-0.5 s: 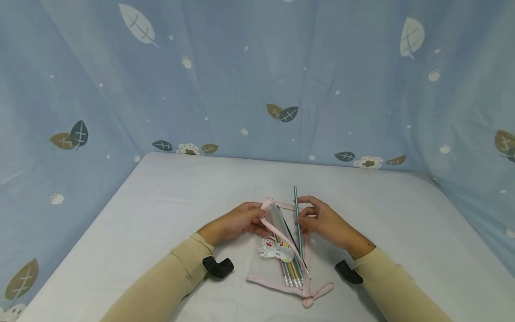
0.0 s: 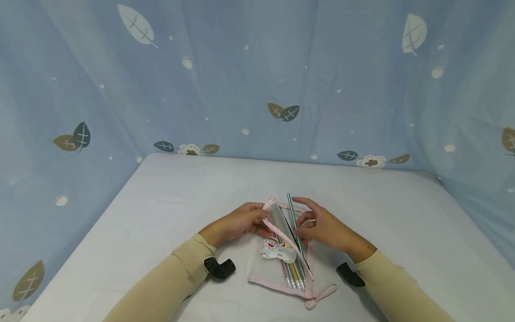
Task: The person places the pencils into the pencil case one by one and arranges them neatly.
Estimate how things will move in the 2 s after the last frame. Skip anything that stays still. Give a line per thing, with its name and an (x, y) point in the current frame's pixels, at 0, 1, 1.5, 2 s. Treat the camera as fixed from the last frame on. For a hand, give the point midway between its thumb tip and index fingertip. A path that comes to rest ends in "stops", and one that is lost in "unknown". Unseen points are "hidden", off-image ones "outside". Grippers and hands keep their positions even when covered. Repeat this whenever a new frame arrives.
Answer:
teal green pencil: (297, 229) (295, 240) (294, 240) hidden
right hand: (292, 216) (288, 231) (288, 230) unknown

